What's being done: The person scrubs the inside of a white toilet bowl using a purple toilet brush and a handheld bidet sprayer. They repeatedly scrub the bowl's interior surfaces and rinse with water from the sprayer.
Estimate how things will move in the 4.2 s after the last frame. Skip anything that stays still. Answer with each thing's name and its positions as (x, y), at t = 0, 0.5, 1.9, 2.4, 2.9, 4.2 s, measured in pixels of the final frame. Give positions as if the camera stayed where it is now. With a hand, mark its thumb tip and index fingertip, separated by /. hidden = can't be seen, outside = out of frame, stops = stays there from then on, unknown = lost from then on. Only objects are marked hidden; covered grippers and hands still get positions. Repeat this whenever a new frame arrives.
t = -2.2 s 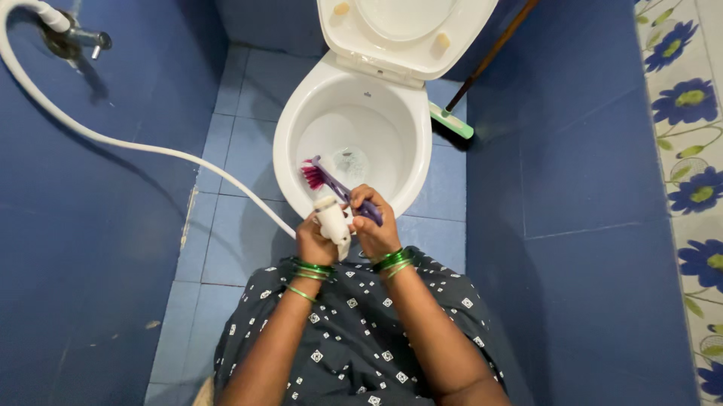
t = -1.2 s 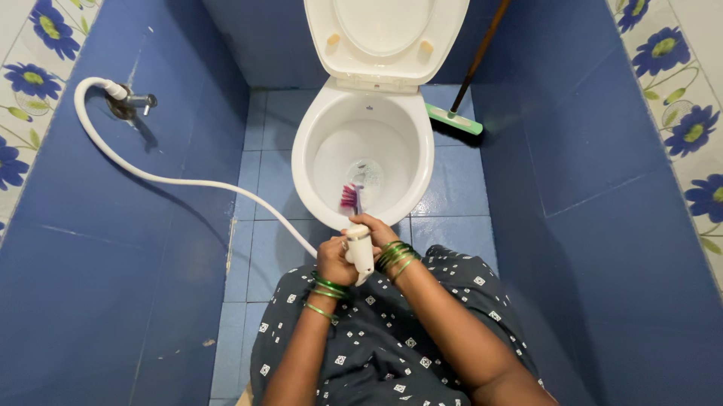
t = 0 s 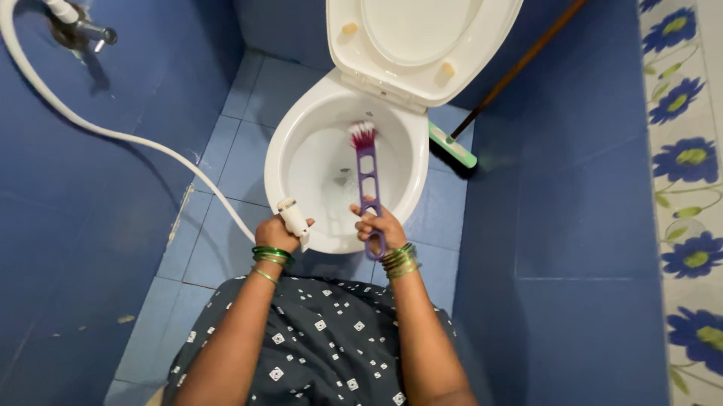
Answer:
purple toilet brush: (368, 185) (365, 191) (309, 163) (318, 149) (399, 141) (450, 176)
right hand: (366, 217)/(363, 197) (363, 252)/(363, 214) (337, 229)/(352, 213) (339, 210)/(356, 202) (430, 197)/(442, 186) (473, 241)/(487, 241)

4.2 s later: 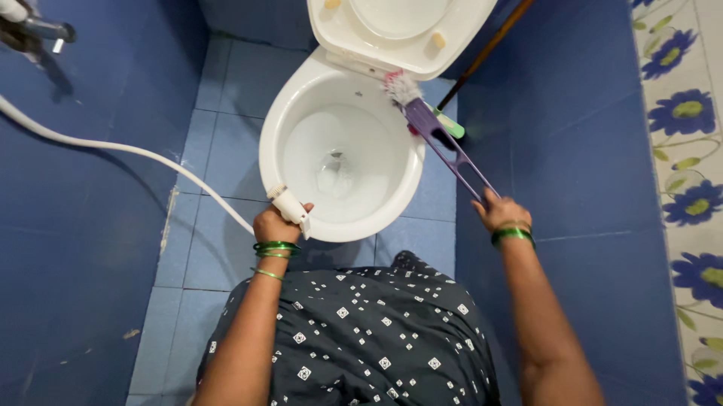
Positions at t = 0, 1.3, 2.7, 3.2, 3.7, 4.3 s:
purple toilet brush: (442, 141) (416, 145) (416, 129) (413, 132) (413, 136) (415, 127)
right hand: (471, 203)/(484, 201) (388, 190)/(420, 184) (390, 151)/(409, 151) (384, 158)/(412, 151) (379, 177)/(403, 167) (384, 168)/(406, 158)

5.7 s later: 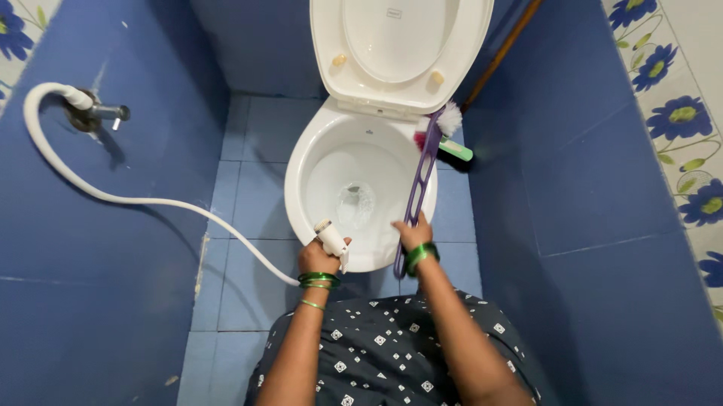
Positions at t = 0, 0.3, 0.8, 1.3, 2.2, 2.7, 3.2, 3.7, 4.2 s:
purple toilet brush: (423, 178) (428, 164) (424, 171) (444, 224) (450, 259) (398, 265) (352, 225) (351, 192) (360, 179)
white handheld bidet sprayer: (332, 240) (332, 241) (329, 244) (325, 245) (306, 262) (280, 276) (282, 290) (306, 290) (303, 299)
left hand: (351, 242)/(332, 244) (350, 244)/(332, 246) (347, 246)/(329, 249) (344, 247)/(324, 249) (331, 261)/(308, 258) (311, 287)/(282, 278) (309, 290)/(279, 292) (328, 298)/(302, 298) (326, 304)/(300, 297)
right hand: (394, 222)/(408, 210) (404, 195)/(412, 192) (393, 220)/(414, 208) (492, 306)/(490, 261) (536, 310)/(517, 275) (482, 283)/(456, 258) (408, 265)/(416, 234) (397, 236)/(405, 212) (394, 231)/(407, 208)

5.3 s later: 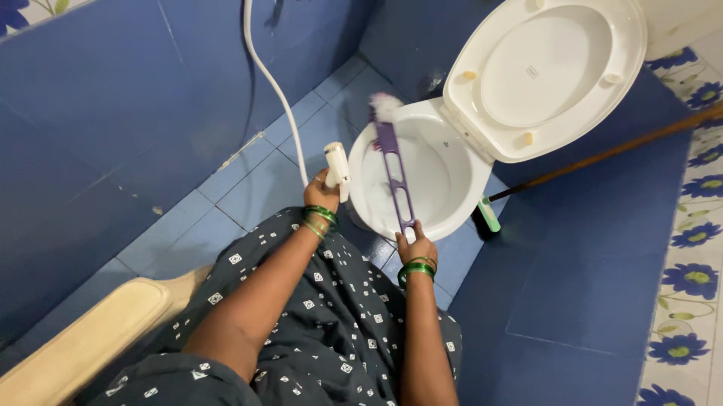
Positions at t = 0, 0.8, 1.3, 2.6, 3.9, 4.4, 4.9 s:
purple toilet brush: (393, 167) (366, 171) (378, 162) (400, 171) (430, 288) (446, 284) (466, 278)
white handheld bidet sprayer: (337, 166) (340, 163) (348, 162) (333, 149) (339, 152) (356, 173) (358, 176)
left hand: (344, 180)/(334, 166) (336, 179)/(330, 172) (341, 177)/(334, 171) (328, 165)/(325, 164) (333, 168)/(329, 171) (349, 185)/(345, 182) (352, 188)/(348, 184)
right hand: (397, 236)/(418, 221) (387, 234)/(404, 218) (390, 226)/(408, 215) (402, 237)/(421, 229) (454, 368)/(471, 348) (459, 364)/(477, 352) (461, 350)/(481, 344)

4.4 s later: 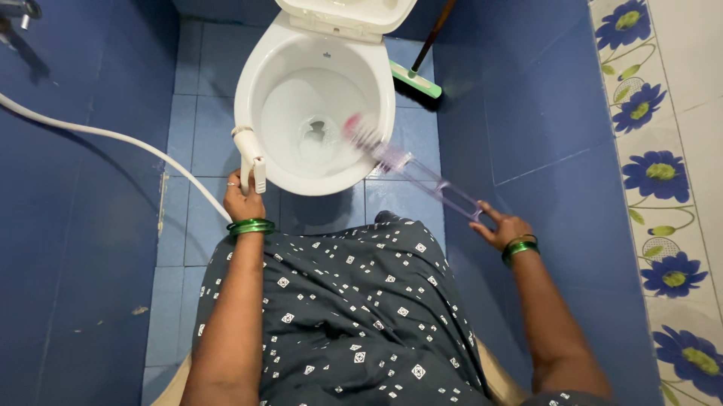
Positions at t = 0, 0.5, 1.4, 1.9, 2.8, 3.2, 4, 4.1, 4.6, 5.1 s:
purple toilet brush: (417, 173) (429, 154) (418, 134) (397, 109) (392, 83) (409, 57) outside outside outside outside
right hand: (472, 226)/(482, 204) (466, 215)/(480, 196) (437, 199)/(458, 184) (408, 171)/(431, 157) (401, 170)/(416, 143) (396, 142)/(422, 123) (392, 83)/(417, 68) (400, 57)/(426, 42) (379, 74)/(406, 61) outside

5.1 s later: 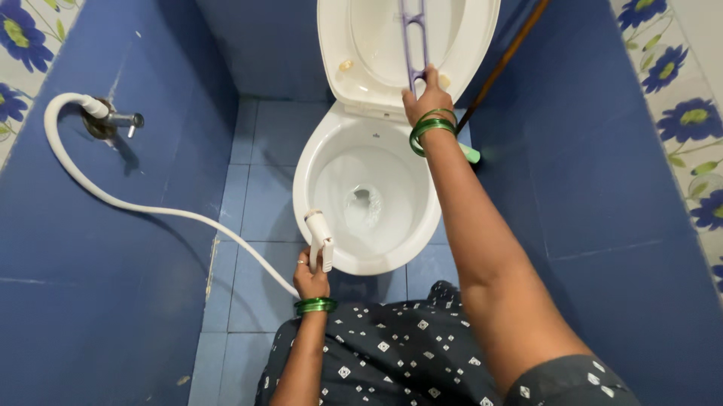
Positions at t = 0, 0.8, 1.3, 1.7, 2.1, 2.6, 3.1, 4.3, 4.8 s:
purple toilet brush: (412, 14) (403, 14) (483, 34) (417, 163) (424, 170) (406, 155) (383, 135) (427, 152) (400, 17)
right hand: (405, 94)/(428, 68) (439, 86)/(453, 49) (476, 122)/(507, 99) (407, 236)/(430, 220) (415, 242)/(438, 225) (434, 223)/(446, 196) (420, 202)/(429, 174) (465, 220)/(477, 192) (432, 92)/(452, 62)

